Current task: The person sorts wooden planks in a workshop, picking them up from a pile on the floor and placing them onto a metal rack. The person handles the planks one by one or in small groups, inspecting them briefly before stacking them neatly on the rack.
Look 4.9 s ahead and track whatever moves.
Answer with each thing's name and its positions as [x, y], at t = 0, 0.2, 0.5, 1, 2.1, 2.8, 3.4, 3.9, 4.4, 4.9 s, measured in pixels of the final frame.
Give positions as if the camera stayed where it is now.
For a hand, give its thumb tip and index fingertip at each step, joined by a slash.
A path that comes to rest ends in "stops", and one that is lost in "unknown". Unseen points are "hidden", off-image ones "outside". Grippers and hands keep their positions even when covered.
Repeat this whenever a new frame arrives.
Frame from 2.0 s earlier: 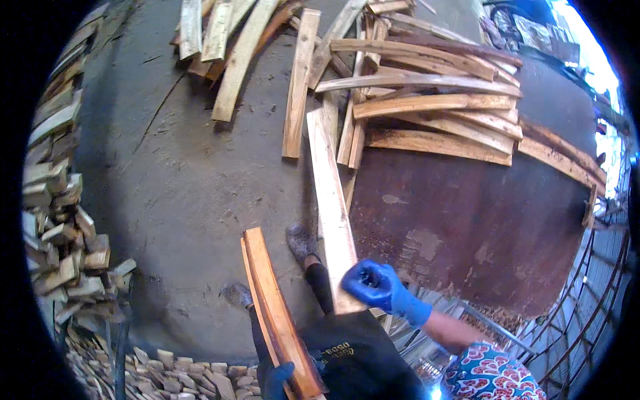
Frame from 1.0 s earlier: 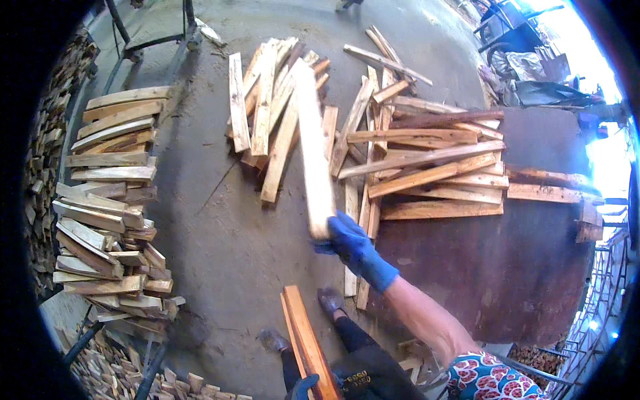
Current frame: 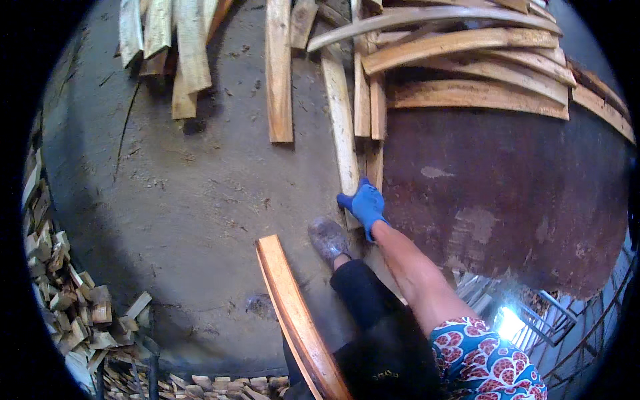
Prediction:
pair of orange-brown planks: [298, 318] [297, 314] [301, 318] [293, 318] [307, 339] outside hidden hidden hidden hidden
narrow whitish plank: [340, 120] [340, 154] [312, 144] [210, 3] stops
tan plank: [374, 170] [374, 170] [374, 170] [371, 188] [392, 227] [48, 279] hidden hidden hidden hidden
left hand: [322, 388]/[321, 386] [324, 383]/[325, 382] [331, 389]/[333, 386] [323, 398]/[316, 391] [335, 397]/[323, 375] outside unknown
right hand: [340, 197]/[360, 186] [347, 218]/[356, 211] [307, 273]/[305, 244] [365, 219]/[367, 201] [387, 231]/[383, 227] unknown

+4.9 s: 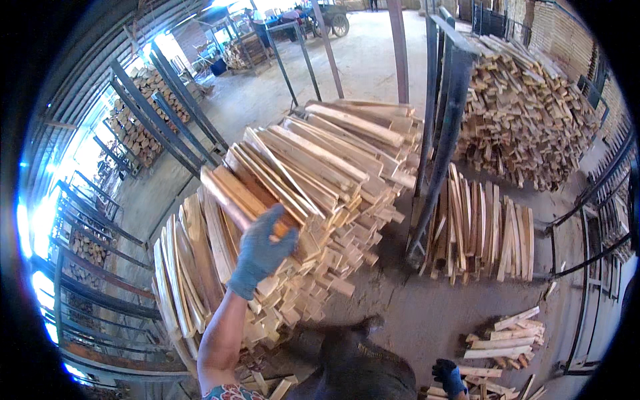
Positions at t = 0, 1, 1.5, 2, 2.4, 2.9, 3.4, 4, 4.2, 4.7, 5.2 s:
light knotted plank: outside outside outside outside outside outside outside [435, 387] [435, 399] [451, 397] [450, 352]
golden plank with bark marks: outside outside outside outside outside outside outside outside outside [430, 397] [438, 354]
left hand: [293, 236]/[279, 207] outside [412, 345]/[415, 340] [459, 356]/[459, 352] [422, 383]/[418, 376] [425, 390]/[420, 385] outside [422, 390]/[409, 391] outside outside [428, 387]/[422, 380]
right hand: [441, 364]/[438, 362] outside [529, 318]/[525, 316] [557, 345]/[555, 347] outside outside outside outside outside outside outside

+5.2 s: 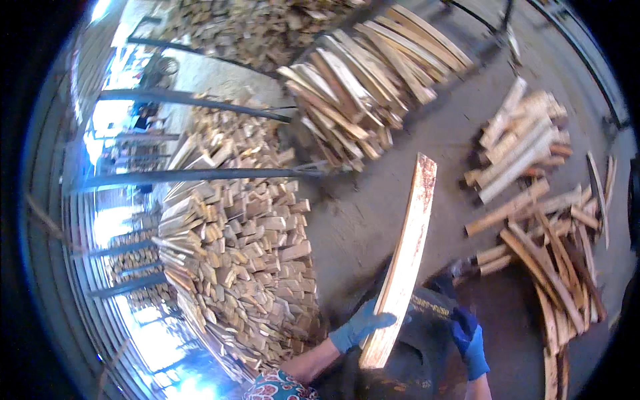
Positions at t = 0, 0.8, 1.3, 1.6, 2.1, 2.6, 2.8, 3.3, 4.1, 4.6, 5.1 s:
light knotted plank: [398, 260] [157, 227] hidden hidden hidden hidden hidden hidden hidden hidden hidden
golden plank with bark marks: [404, 260] [170, 214] hidden hidden hidden hidden hidden hidden hidden hidden hidden
pair of wide bark-edged planks: hidden hidden hidden hidden hidden hidden hidden hidden [573, 333] [500, 294] [502, 317]
reddish bark slab: [560, 398] [560, 398] [560, 398] [560, 398] [560, 398] [560, 398] [560, 398] [560, 398] [560, 398] outside outside
long yellow knotted plank: [548, 398] [548, 398] [548, 398] [548, 398] [548, 398] [548, 398] [548, 398] [548, 398] [548, 398] outside outside
left hand: [393, 318]/[401, 302] [157, 235]/[163, 226] [378, 230]/[378, 218] [359, 219]/[367, 223] [504, 228]/[504, 218] unknown
right hand: [453, 326]/[456, 311] [463, 297]/[464, 288] [450, 349]/[451, 344] [460, 373]/[462, 363] unknown

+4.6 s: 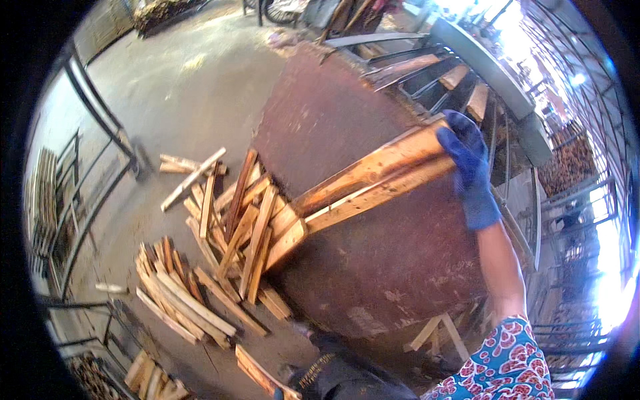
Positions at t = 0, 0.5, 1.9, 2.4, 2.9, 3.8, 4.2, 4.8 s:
pair of wide bark-edged planks: [262, 372] [279, 360] outside outside [266, 386] outside outside hidden
reddish bark slab: [370, 168] [386, 206] [290, 251] stops
long yellow knotted plank: [378, 195] [393, 228] [213, 290] [199, 303] stops
left hand: [273, 390]/[286, 395] [300, 381]/[311, 380] outside outside outside/[315, 399] outside outside outside
right hand: [442, 130]/[448, 112] [464, 224]/[460, 210] [252, 363]/[233, 357] [312, 382]/[304, 377] [272, 376]/[273, 377] outside outside outside

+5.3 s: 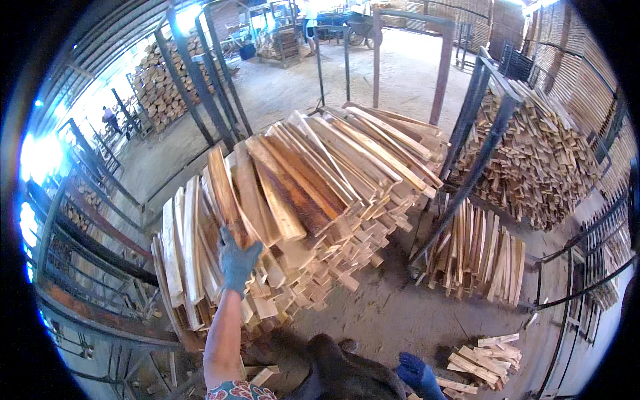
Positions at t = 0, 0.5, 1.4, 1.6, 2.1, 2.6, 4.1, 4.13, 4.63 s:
orange bark-edged plank: outside outside outside outside outside outside [432, 396] stops
long greyish plank: outside outside outside outside outside outside outside outside [438, 398]
golden-orange plank: outside outside outside outside outside outside outside outside [442, 395]
left hand: [264, 243]/[237, 225] [341, 242]/[336, 214] [455, 396]/[456, 391] [448, 389]/[446, 385] [436, 385]/[430, 383] [443, 394]/[437, 395] outside outside outside/[421, 393]
right hand: [400, 373]/[406, 355] [412, 384]/[416, 376] outside outside outside outside outside outside [443, 399]/outside

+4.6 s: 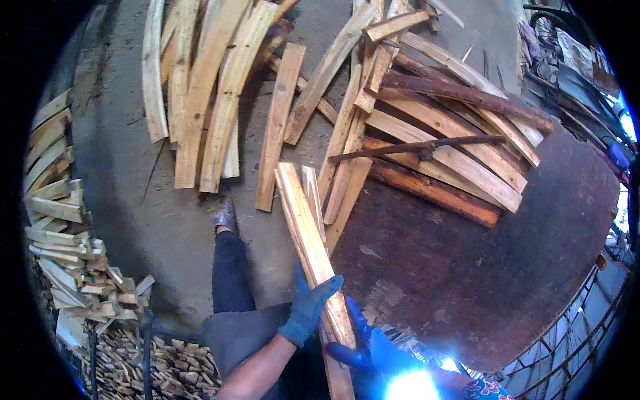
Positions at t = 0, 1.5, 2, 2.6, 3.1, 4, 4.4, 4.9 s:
long greyish plank: [325, 280] [113, 266] [56, 213] hidden hidden hidden hidden hidden
golden-orange plank: [316, 252] [90, 245] [40, 199] hidden hidden hidden hidden hidden
thin dark bark strip: [418, 146] [418, 146] [418, 146] [408, 149] [517, 106] hidden hidden hidden
pale pinkish plank: [447, 158] [447, 158] [447, 158] [447, 158] [447, 158] [438, 173] [363, 243] [340, 255]
light orange knotted plank: [458, 132] [458, 132] [458, 132] [458, 132] [458, 132] [445, 148] [386, 227] [356, 243]
left hand: [338, 281]/[314, 261] [114, 354]/[101, 298] [70, 233]/[70, 220] [300, 268]/[299, 260] [304, 230]/[311, 220] [316, 226]/[322, 218] [370, 276]/[374, 268] [349, 263]/[362, 267]
right hand: [332, 348]/[349, 300] [209, 333]/[206, 301] [300, 293]/[301, 266] [466, 140]/[464, 131] [547, 159]/[551, 143] [481, 240]/[492, 196] [405, 329]/[417, 294] [379, 242]/[374, 233]

